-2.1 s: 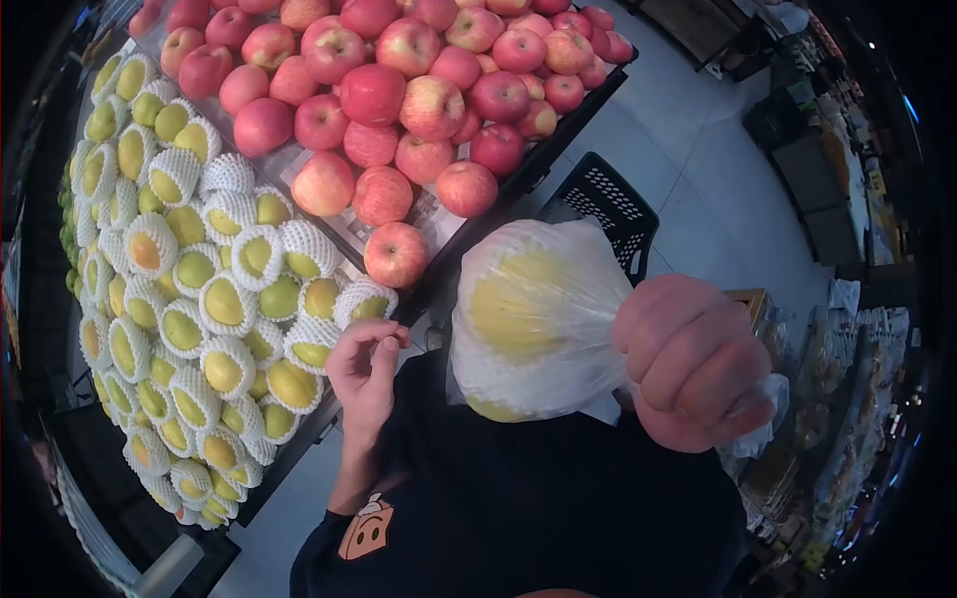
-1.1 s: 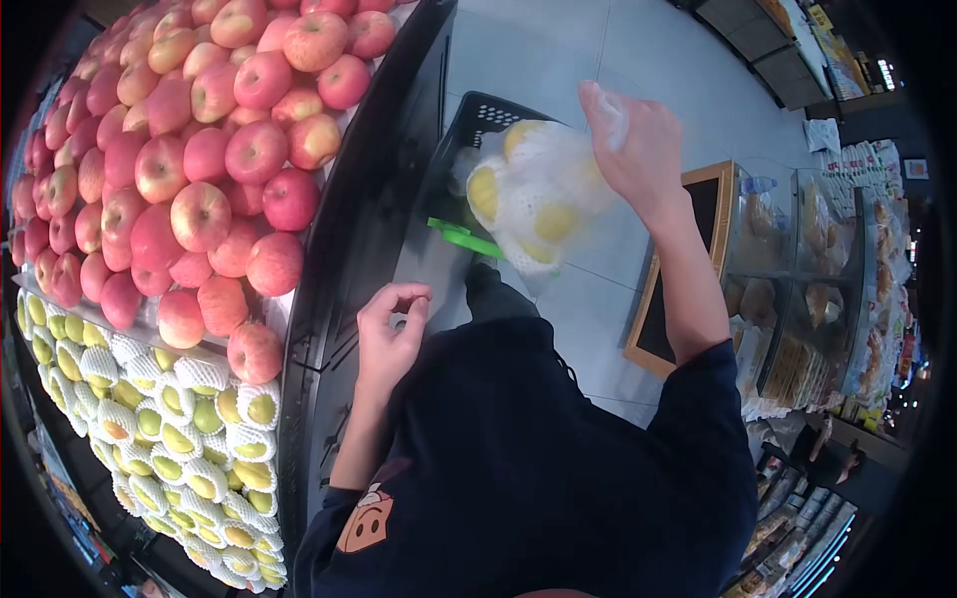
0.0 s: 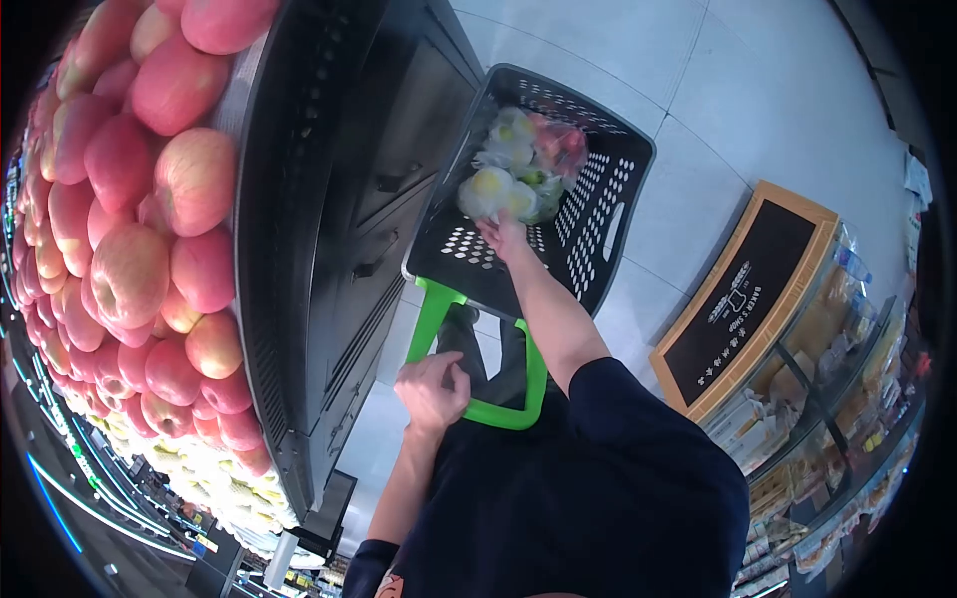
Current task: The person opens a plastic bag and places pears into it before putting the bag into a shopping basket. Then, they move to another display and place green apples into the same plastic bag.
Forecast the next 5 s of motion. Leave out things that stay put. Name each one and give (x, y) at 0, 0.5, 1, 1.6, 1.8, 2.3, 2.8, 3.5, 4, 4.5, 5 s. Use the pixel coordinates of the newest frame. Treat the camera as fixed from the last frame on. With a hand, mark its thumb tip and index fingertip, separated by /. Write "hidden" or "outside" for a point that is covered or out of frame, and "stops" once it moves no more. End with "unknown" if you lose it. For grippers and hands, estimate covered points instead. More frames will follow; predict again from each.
clear plastic bag of pears: (496, 194) (493, 179) (516, 218) stops
black shopping basket with green handle: (531, 194) (531, 194) (531, 194) (549, 212) (562, 209) (601, 171) (630, 150) (683, 176) (698, 231) (689, 297) (667, 382)
left hand: (453, 368)/(459, 361) (449, 367)/(458, 356) (450, 366)/(456, 359) (469, 314)/(468, 310) (485, 280)/(480, 277) (511, 212)/(504, 212) (511, 168)/(508, 161) (640, 66)/(627, 60) (734, 113)/(720, 98) (768, 209)/(763, 193) (758, 357)/(758, 345)
right hand: (501, 207)/(492, 210) (466, 213)/(460, 211) (506, 268)/(502, 266) (495, 326)/(492, 321) (518, 328)/(524, 329) (557, 275)/(561, 283) (512, 240)/(514, 242) (529, 111)/(547, 119) (610, 96)/(626, 116) (691, 164)/(695, 173) (736, 307)/(724, 301)

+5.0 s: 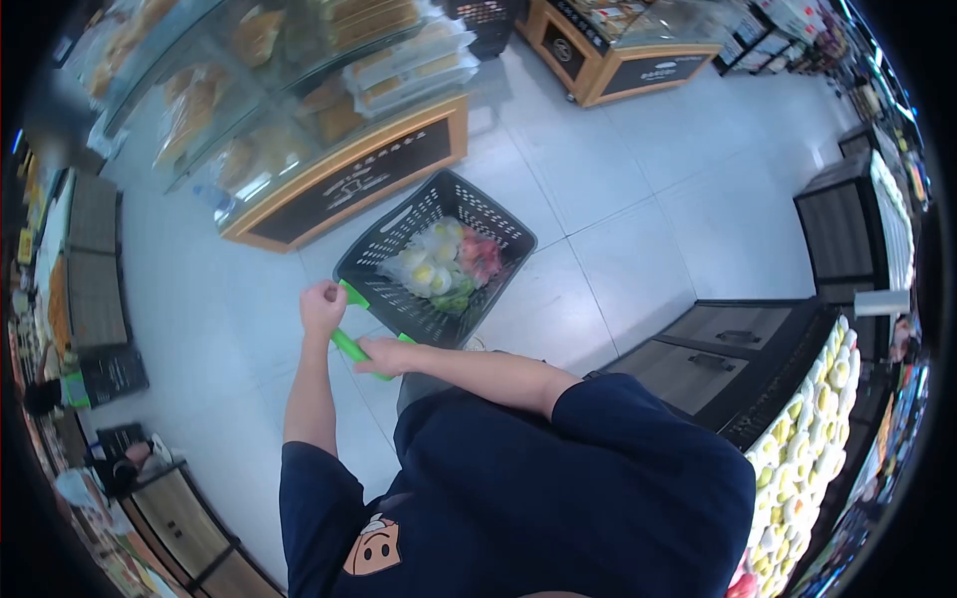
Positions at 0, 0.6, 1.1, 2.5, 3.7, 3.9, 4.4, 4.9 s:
black shopping basket with green handle: (437, 262) (556, 211) (618, 186) (714, 196) (765, 203) (775, 213) (791, 239) (797, 251)
left hand: (342, 288)/(339, 291) (505, 200)/(497, 200) (575, 195)/(566, 192) (693, 173)/(683, 173) (767, 191)/(759, 189) (775, 197)/(768, 195) (786, 216)/(780, 213) (802, 233)/(797, 232)
right hand: (354, 371)/(359, 347) (479, 266)/(484, 251) (585, 211)/(573, 228) (707, 193)/(697, 201) (767, 207)/(761, 211) (776, 211)/(770, 214) (793, 227)/(787, 229) (801, 247)/(797, 247)

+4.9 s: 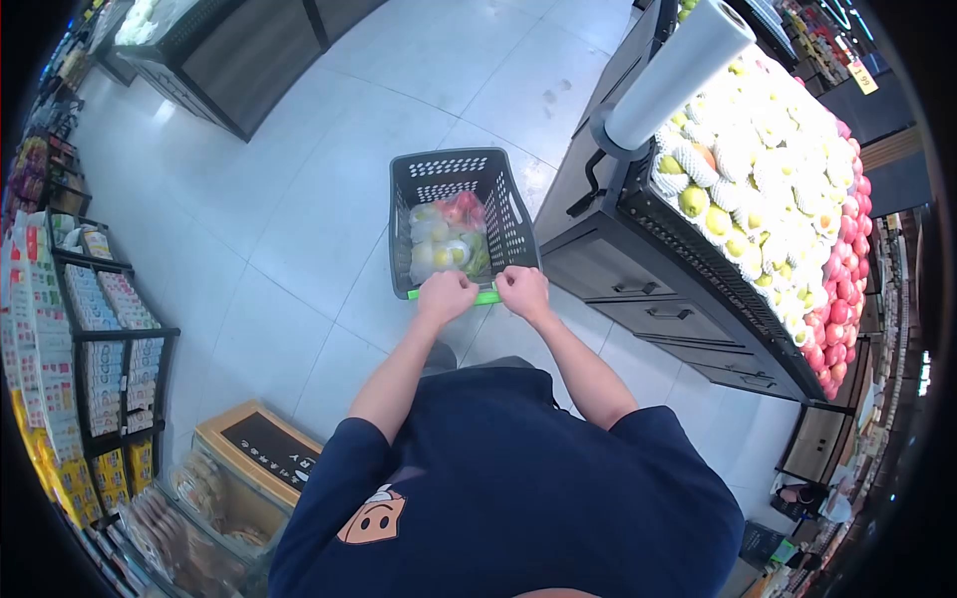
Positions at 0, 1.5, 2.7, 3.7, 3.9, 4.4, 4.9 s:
black shopping basket with green handle: (461, 221) (513, 60) (552, 0) (596, 2) outside outside outside
left hand: (470, 287)/(464, 289) (468, 77)/(460, 82) (534, 9)/(527, 12) (574, 2)/(566, 4) outside/(571, 2) outside outside
right hand: (499, 276)/(504, 284) (496, 86)/(497, 95) (554, 18)/(553, 24) (592, 6)/(591, 11) (595, 3)/(595, 7) stops

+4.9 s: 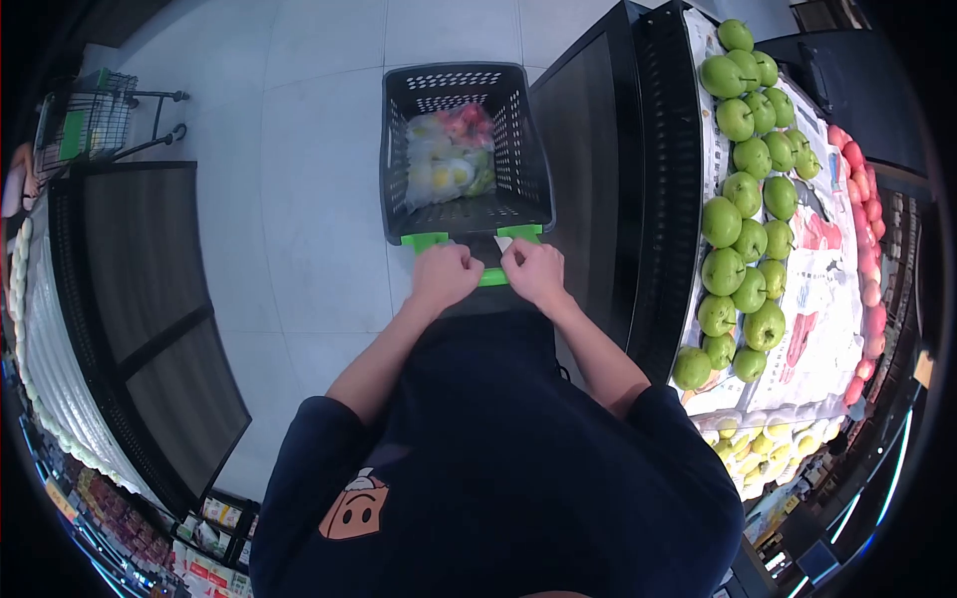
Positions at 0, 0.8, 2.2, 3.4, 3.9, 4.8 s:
clear plastic bag of pears: (440, 179) (434, 160) (436, 167) (527, 245) (650, 530) (711, 487)
black shopping basket with green handle: (465, 155) (442, 99) (448, 104) (485, 190) (505, 239) (647, 274)
left hand: (472, 263)/(465, 270) (446, 253)/(450, 247) (447, 257)/(452, 250) (484, 291)/(474, 283) (492, 300)/(478, 293) (668, 440)/(683, 437)
right hand: (509, 255)/(511, 260) (418, 183)/(421, 189) (413, 185)/(411, 187) (531, 264)/(517, 259) (662, 535)/(652, 520) (729, 480)/(720, 481)

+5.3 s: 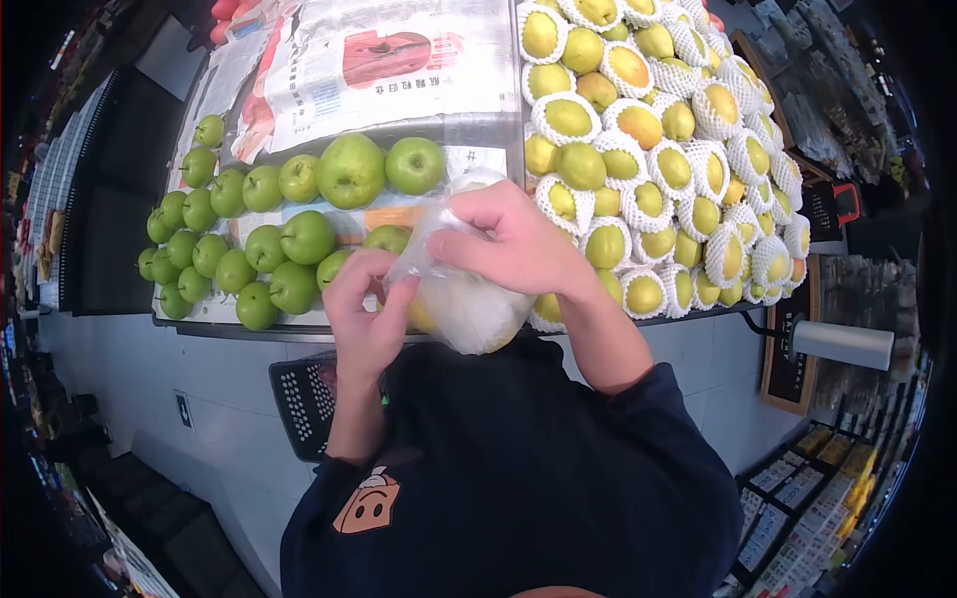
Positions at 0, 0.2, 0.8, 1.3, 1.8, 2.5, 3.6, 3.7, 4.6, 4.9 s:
clear plastic bag of pears: (464, 292) (434, 266) (394, 247) (450, 265) (466, 263) (489, 266) (484, 305) stops
yellow pear in white foam net: hidden hidden hidden hidden (467, 242) (492, 241) (496, 244) (495, 238) (542, 215) (623, 86)
left hand: (414, 280)/(405, 269) (370, 263)/(372, 262) (340, 266)/(305, 224) (345, 383)/(265, 350) (435, 272)/(431, 192) (478, 268)/(486, 200) (478, 296)/(456, 188) (478, 293)/(461, 195) (485, 291)/(464, 188) (460, 279)/(458, 232)
right hand: (437, 237)/(453, 255) (508, 214)/(501, 229) (554, 327)/(578, 289) (502, 291)/(495, 260) (518, 261)/(521, 184) (510, 258)/(501, 187) (520, 289)/(526, 205) (520, 278)/(524, 198) (536, 269)/(571, 165) (604, 103)/(653, 69)

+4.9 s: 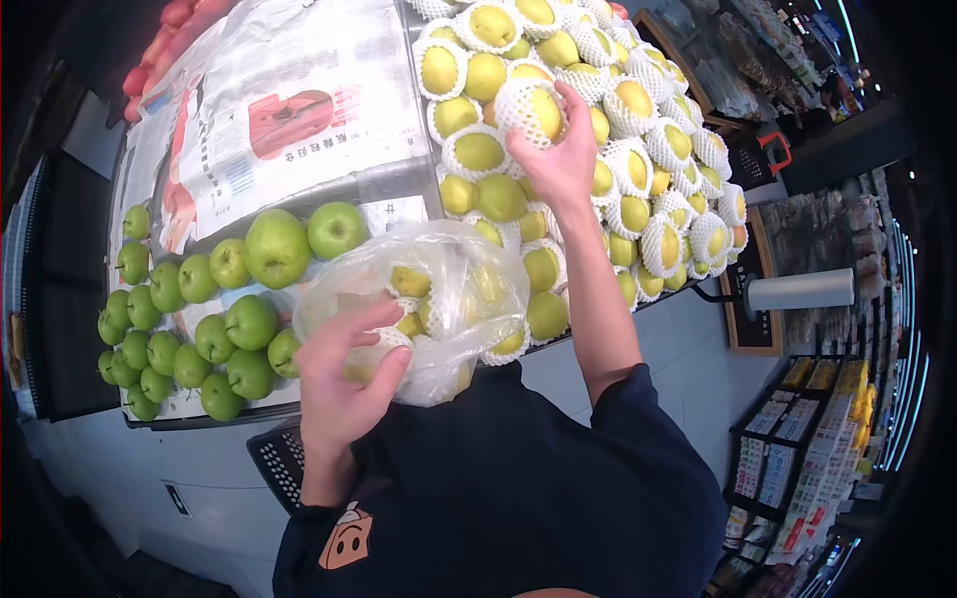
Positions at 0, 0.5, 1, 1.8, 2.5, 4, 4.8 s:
yellow pear in white foam net: (529, 112) (503, 107) stops
yellow pear in white foam net: (431, 314) (431, 314) (403, 318) (395, 320) (411, 345) (432, 340) (531, 189)
left hand: (402, 351)/(389, 308) (401, 357)/(405, 330) (398, 387)/(405, 373) (347, 360)/(355, 328) (426, 390)/(372, 295) (374, 383)/(350, 270) (434, 398)/(398, 300)
right hand: (512, 134)/(559, 86) (486, 133)/(530, 76) (423, 335)/(409, 310) (396, 354)/(391, 265) (470, 307)/(424, 267) (426, 414)/(439, 260) (506, 246)/(575, 135)

